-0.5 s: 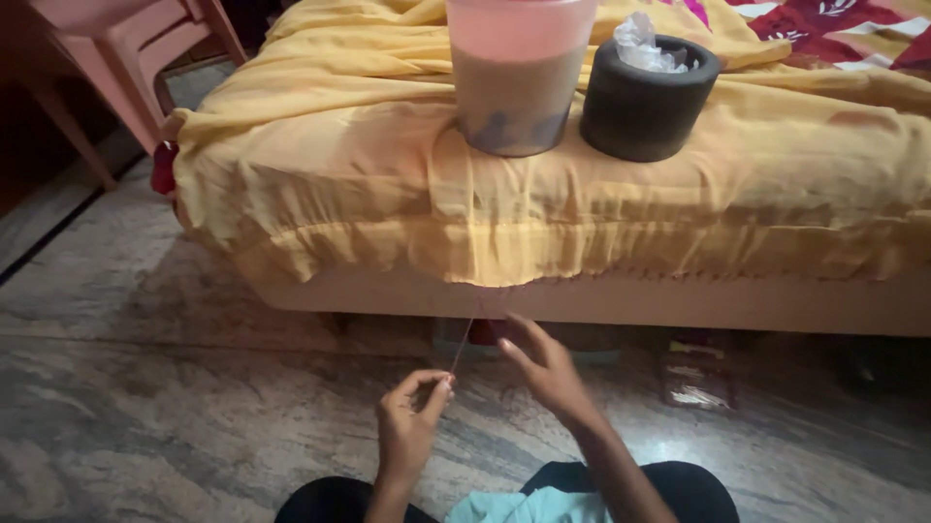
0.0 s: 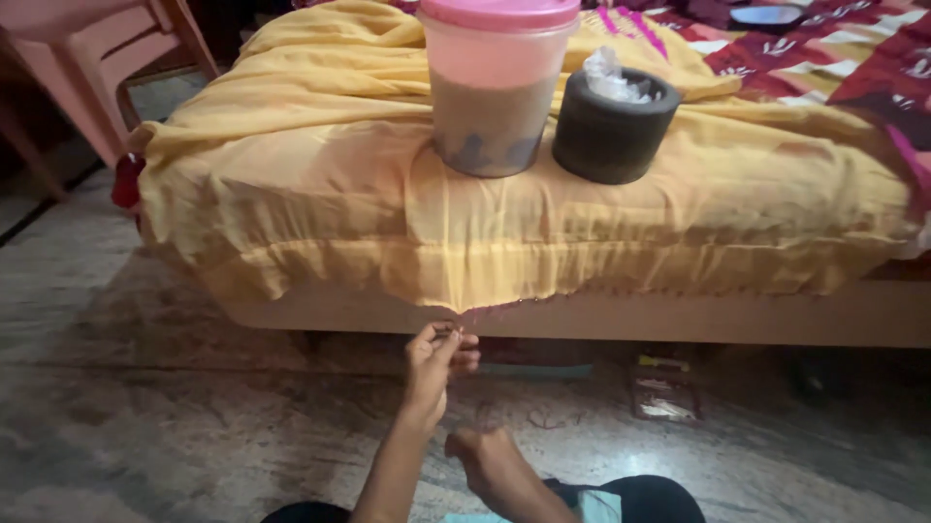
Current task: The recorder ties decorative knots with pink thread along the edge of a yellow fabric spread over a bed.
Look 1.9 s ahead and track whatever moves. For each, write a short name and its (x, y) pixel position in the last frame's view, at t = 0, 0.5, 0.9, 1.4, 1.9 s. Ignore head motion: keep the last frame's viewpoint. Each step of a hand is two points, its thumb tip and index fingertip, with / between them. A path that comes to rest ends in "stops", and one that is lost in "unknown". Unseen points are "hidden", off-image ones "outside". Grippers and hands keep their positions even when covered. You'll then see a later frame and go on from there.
pink thread: (460, 328) (472, 322) stops
left hand: (456, 335)/(460, 335) (462, 331)/(464, 331) (457, 330)/(459, 334) (472, 322)/(475, 324) (472, 316)/(474, 320)
right hand: (467, 449)/(453, 448) (479, 326)/(472, 323) (483, 319)/(475, 318) (484, 327)/(476, 331) (483, 329)/(476, 327)

